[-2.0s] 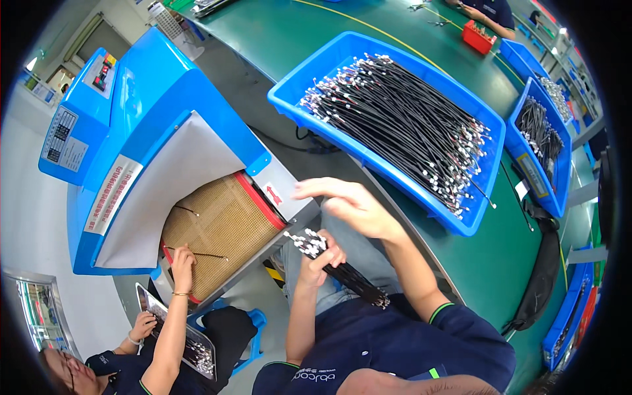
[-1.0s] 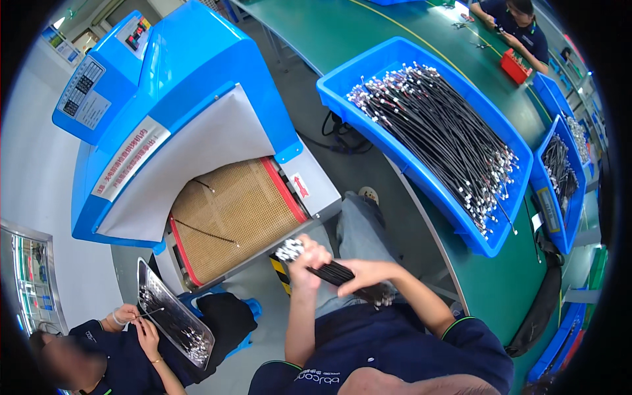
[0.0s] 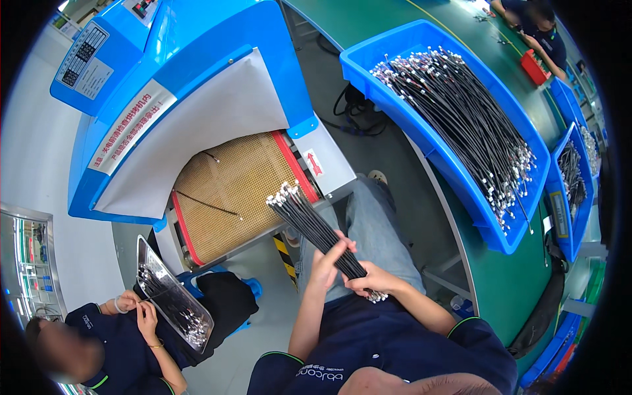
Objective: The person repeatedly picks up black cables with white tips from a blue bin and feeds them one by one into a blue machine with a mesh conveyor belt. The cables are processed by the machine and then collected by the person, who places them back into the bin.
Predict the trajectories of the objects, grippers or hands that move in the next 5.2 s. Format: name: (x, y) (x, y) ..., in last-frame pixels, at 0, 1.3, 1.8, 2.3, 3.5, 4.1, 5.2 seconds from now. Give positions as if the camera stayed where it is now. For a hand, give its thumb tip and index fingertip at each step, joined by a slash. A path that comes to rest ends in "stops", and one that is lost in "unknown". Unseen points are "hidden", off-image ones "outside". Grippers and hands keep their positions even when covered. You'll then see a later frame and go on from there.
bundle of black cables with white tips: (329, 243) (326, 239) (319, 240) (287, 226) (301, 230) (348, 255) (357, 264)
left hand: (344, 243)/(344, 238) (341, 254)/(344, 238) (331, 245)/(337, 230) (297, 228)/(306, 221) (325, 237)/(322, 226) (335, 266)/(345, 260) (331, 253)/(331, 249)
right hand: (348, 285)/(345, 282) (338, 289)/(344, 289) (339, 289)/(338, 286) (314, 253)/(304, 261) (351, 270)/(344, 259) (365, 269)/(355, 250) (363, 250)/(366, 247)

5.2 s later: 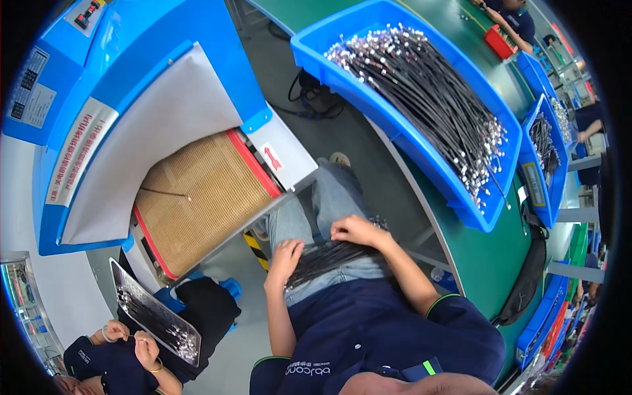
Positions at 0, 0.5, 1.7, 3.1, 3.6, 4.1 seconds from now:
black cable with white tips: hidden (331, 227) (346, 224) (355, 224) stops
left hand: (303, 245)/(301, 240) (289, 244)/(290, 238) (304, 241)/(300, 238) (301, 246)/(301, 242) stops

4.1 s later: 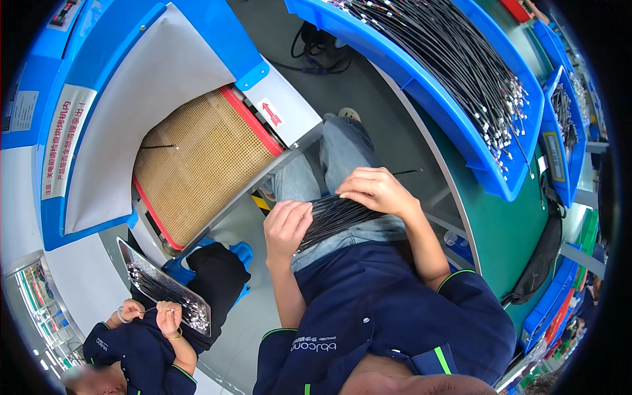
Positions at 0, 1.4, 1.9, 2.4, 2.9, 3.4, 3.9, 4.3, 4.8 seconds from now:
black cable with white tips: (361, 185) (318, 189) (317, 197) (315, 198) (302, 195) (217, 161) (204, 148) stops
right hand: (345, 196)/(343, 191) (374, 177)/(376, 172) (374, 180)/(376, 175) (374, 182)/(375, 175) (366, 179)/(369, 173) (283, 157)/(285, 151) (272, 149)/(273, 142) (338, 191)/(338, 185) (354, 198)/(349, 193)

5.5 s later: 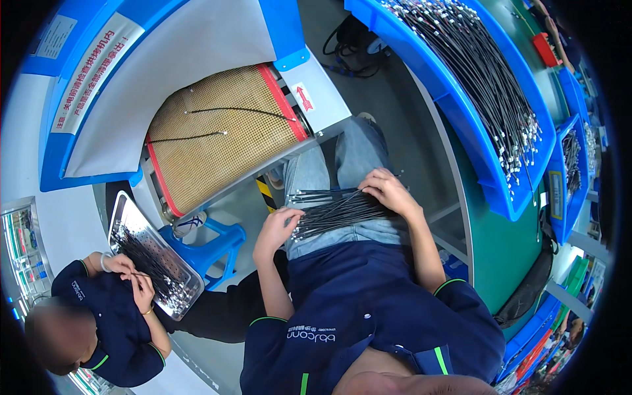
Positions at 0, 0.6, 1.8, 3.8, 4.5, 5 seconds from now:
black cable with white tips: (346, 197) (364, 187) (371, 183) (327, 178) stops
left hand: (299, 217)/(301, 211) (311, 209)/(308, 205) (316, 202)/(312, 195) (254, 210)/(252, 206) stops
right hand: (365, 191)/(364, 188) (353, 200)/(347, 189) (353, 195)/(353, 188) (390, 174)/(390, 166) (388, 178)/(387, 171) (385, 179)/(389, 175)

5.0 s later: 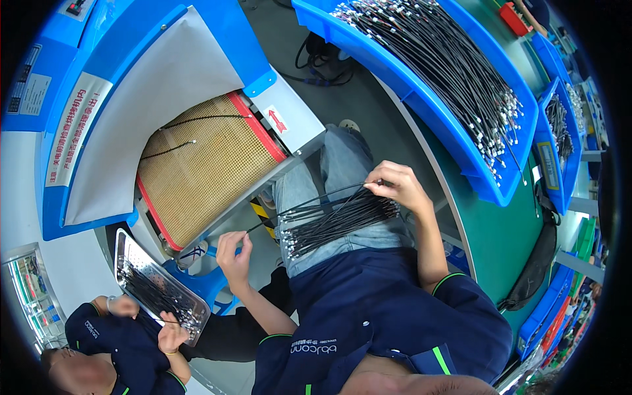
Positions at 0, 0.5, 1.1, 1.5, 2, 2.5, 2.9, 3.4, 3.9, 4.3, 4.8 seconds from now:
black cable with white tips: (310, 200) (292, 208) (278, 216) (268, 213) (205, 163) (199, 148) (193, 150) (200, 145) stops
left hand: (245, 237)/(242, 234) (245, 234)/(242, 231) (243, 229)/(240, 227) (232, 214)/(229, 210) (183, 164)/(180, 162) (181, 155)/(178, 153) (174, 157)/(165, 149) (281, 221)/(279, 213) (298, 233)/(299, 228) stops
right hand: (367, 186)/(370, 182) (367, 189)/(371, 182) (363, 190)/(368, 186) (357, 193)/(362, 188) (286, 161)/(289, 156) (271, 153)/(273, 148) (285, 160)/(285, 152) (350, 208)/(343, 202) (353, 200)/(352, 197) (360, 195)/(358, 191) (360, 197)/(356, 193)

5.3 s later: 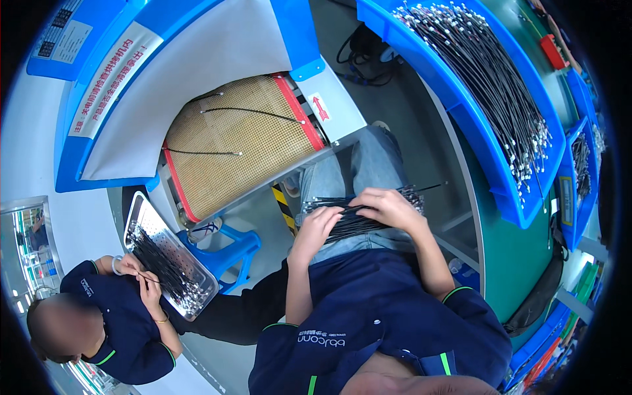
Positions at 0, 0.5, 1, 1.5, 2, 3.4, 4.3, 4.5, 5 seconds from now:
black cable with white tips: (380, 199) (391, 200) (387, 199) (385, 197) (388, 200) (366, 194) (342, 193) (342, 194) (332, 189)
right hand: (361, 213)/(358, 205) (354, 213)/(352, 207) (358, 210)/(357, 204) (358, 211)/(356, 205) (356, 211)/(355, 205) (366, 199)/(367, 194) (396, 189)/(397, 185) stops

